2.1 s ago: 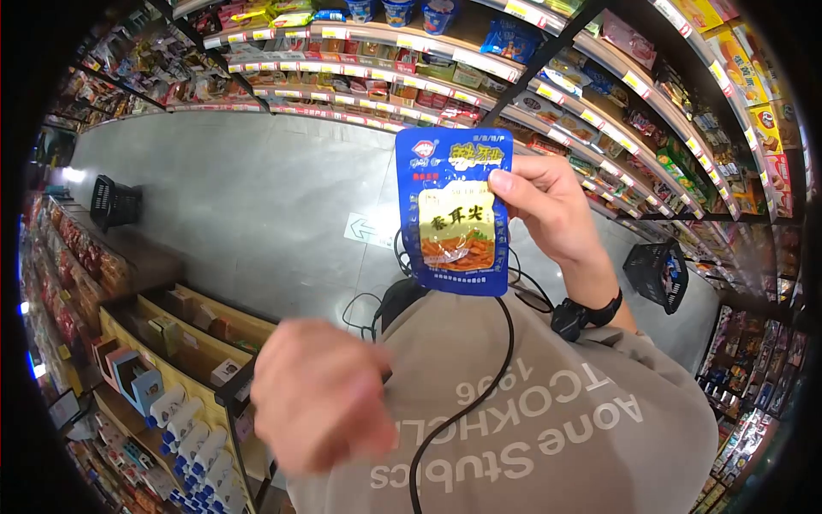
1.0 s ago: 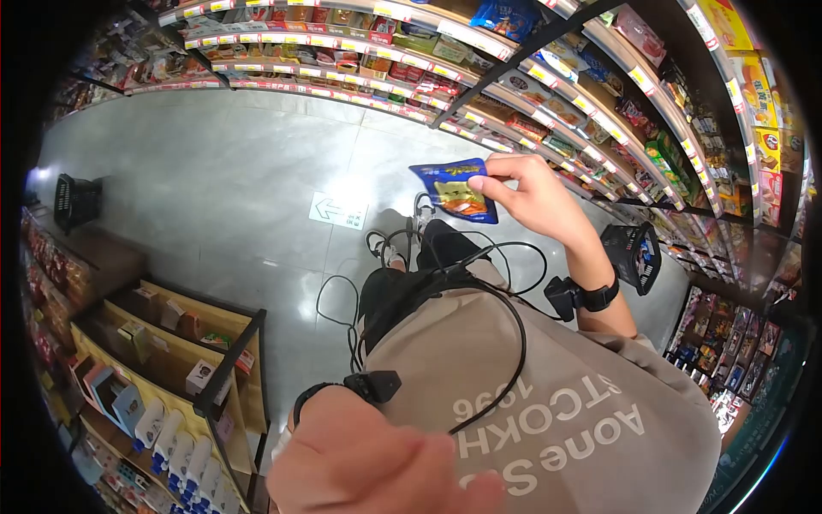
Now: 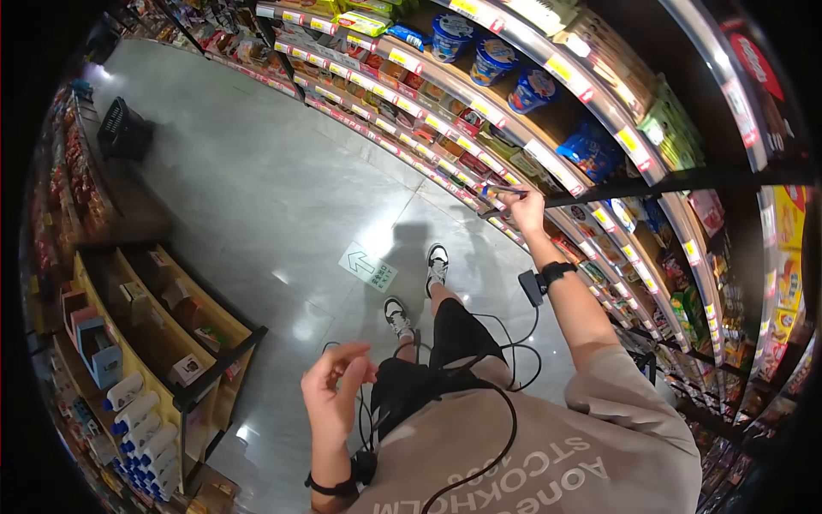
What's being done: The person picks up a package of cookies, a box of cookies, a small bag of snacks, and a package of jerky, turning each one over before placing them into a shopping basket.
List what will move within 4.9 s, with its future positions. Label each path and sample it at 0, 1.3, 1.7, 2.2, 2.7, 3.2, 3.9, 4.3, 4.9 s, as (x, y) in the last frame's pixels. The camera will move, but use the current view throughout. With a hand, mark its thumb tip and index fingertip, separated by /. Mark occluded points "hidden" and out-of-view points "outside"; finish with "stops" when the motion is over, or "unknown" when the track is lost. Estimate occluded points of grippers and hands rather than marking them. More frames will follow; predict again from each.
small blue snack pouch: (501, 191) (499, 141) (502, 143) (497, 145) (503, 140) hidden hidden hidden hidden
left hand: (361, 358)/(366, 347) (397, 317)/(401, 314) (394, 326)/(401, 326) (371, 337)/(379, 335) (312, 368)/(323, 360) (321, 382)/(334, 371) (592, 423)/(593, 413) (621, 436)/(618, 428) (656, 442)/(652, 439)
right hand: (504, 194)/(508, 192) (504, 148)/(508, 146) (503, 150)/(514, 156) (505, 155)/(509, 151) (514, 226)/(516, 198) (554, 331)/(552, 323) (577, 403)/(572, 397) (569, 419)/(565, 414) (545, 452)/(540, 447)

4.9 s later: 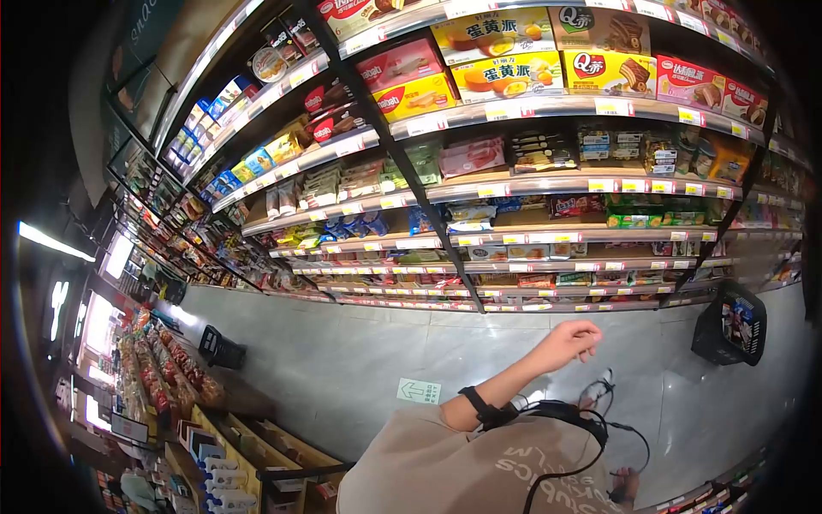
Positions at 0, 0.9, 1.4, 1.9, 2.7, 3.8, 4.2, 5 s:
orange package of sachima pastries: (730, 161) (730, 161) (730, 161) (730, 161) (730, 161) (734, 164) (742, 160) (798, 218)
left hand: (597, 336)/(600, 339) (734, 351)/(734, 357) (764, 353)/(763, 359) (771, 344)/(769, 348) (780, 281)/(775, 271) (730, 166)/(728, 144) (741, 168)/(738, 147) (800, 214)/(792, 196)
right hand: (633, 467)/(629, 466) (662, 511)/(662, 508) outside (717, 487)/(713, 486) (752, 430)/(748, 432) (772, 349)/(770, 348) (779, 310)/(777, 309) unknown

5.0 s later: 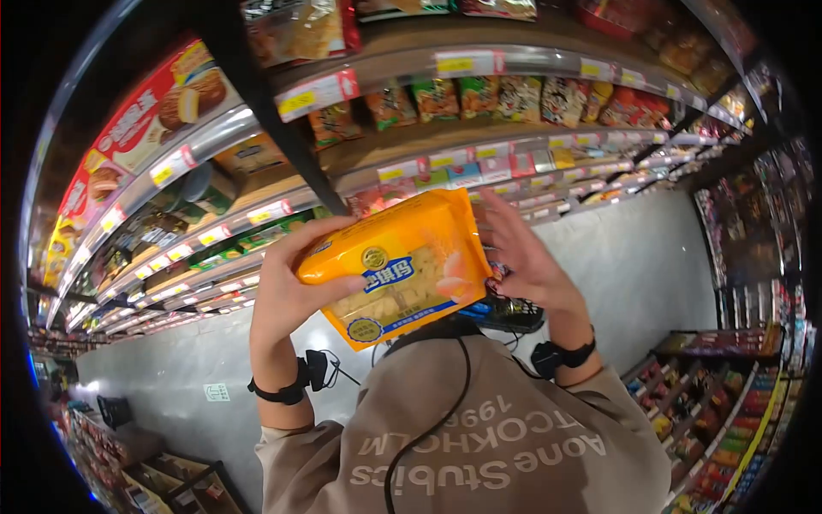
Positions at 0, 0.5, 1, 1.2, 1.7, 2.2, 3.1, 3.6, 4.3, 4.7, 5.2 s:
orange package of sachima pastries: (396, 267) (460, 258) (453, 261) (452, 262) (465, 259) (476, 271) (458, 280) (448, 274) (470, 272) (524, 268) (547, 318)
left hand: (361, 283)/(350, 225) (408, 261)/(393, 213) (425, 269)/(395, 222) (425, 271)/(388, 220) (479, 314)/(510, 296) (445, 295)/(405, 233) (428, 304)/(419, 246) (417, 310)/(391, 247) (447, 292)/(422, 231) (535, 266)/(515, 220) (536, 253)/(532, 255)
right hand: (499, 290)/(484, 195) (514, 264)/(505, 241) (506, 269)/(497, 248) (505, 268)/(497, 246) (549, 256)/(493, 243) (539, 288)/(505, 253) (582, 231)/(515, 220) (542, 277)/(520, 221) (572, 283)/(550, 229) (610, 274)/(596, 244) (567, 306)/(566, 310)

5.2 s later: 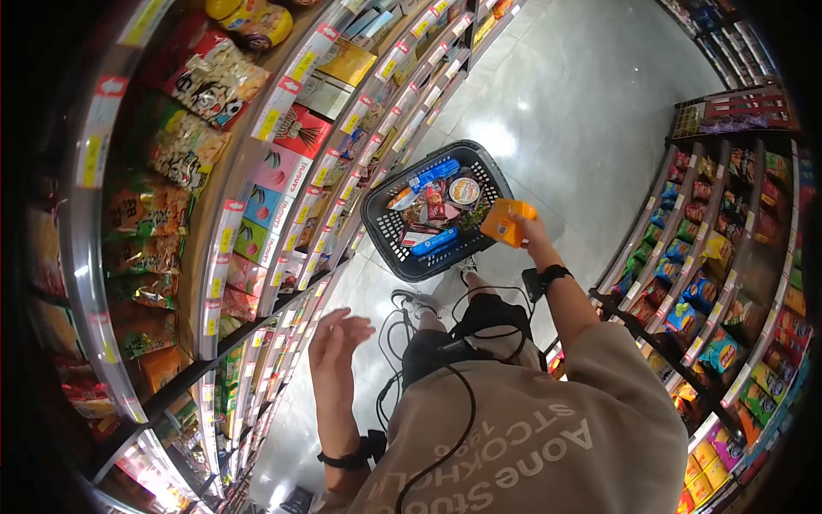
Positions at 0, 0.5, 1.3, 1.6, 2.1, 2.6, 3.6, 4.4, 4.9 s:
orange package of sachima pastries: (507, 221) (476, 228) (453, 234) (453, 234) (453, 234) (453, 234) (453, 234) hidden hidden
left hand: (336, 326)/(347, 309) (345, 352)/(351, 340) (320, 495)/(320, 482) outside/(323, 506) outside outside (368, 504)/(367, 493) (712, 172)/(701, 165) (686, 16)/(680, 18)
right hand: (511, 213)/(517, 210) (479, 224)/(486, 222) (455, 321)/(462, 316) (419, 345)/(426, 337) (378, 323)/(385, 320) (358, 450)/(360, 443) (512, 298)/(511, 292) (690, 241)/(685, 244) (703, 188)/(702, 191)

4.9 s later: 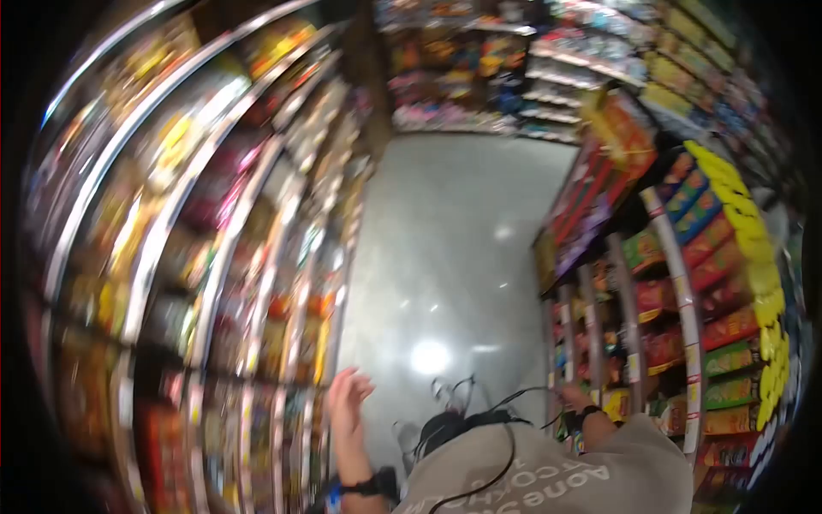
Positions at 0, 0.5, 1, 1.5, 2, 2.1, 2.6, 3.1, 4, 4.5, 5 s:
left hand: (347, 377)/(354, 369) (411, 190)/(419, 193) (402, 108)/(406, 113) (429, 73)/(433, 77) (486, 63)/(489, 66) (497, 59)/(500, 62) (520, 51)/(523, 54) (547, 39)/(548, 41) (559, 41)/(557, 39) stops
right hand: (555, 390)/(556, 392) (548, 335)/(545, 338) (524, 213)/(523, 218) (528, 156)/(527, 160) (539, 151)/(536, 154) (546, 136)/(543, 139) (569, 95)/(567, 98) (585, 75)/(583, 78) (583, 54)/(582, 56) (565, 37)/(560, 32) (564, 42)/(557, 37)

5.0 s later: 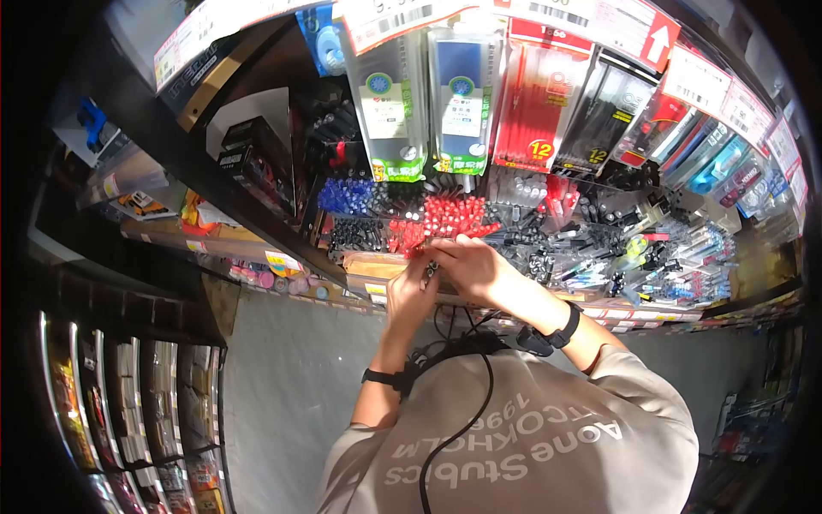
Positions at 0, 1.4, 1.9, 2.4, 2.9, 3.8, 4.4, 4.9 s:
black and white pen: (429, 271) (433, 257) (430, 268) (431, 266) (430, 245) hidden hidden hidden
left hand: (437, 271)/(430, 256) (440, 255)/(432, 245) (435, 267)/(430, 254) (434, 262)/(430, 251) (438, 247)/(422, 241) (457, 276)/(455, 260) (448, 262)/(441, 257) (446, 273)/(432, 278)
right hand: (458, 280)/(434, 251) (468, 273)/(457, 244) (463, 268)/(436, 240) (467, 273)/(448, 244) (482, 281)/(461, 242) (500, 293)/(490, 278) (509, 293)/(503, 280) (520, 285)/(511, 274)

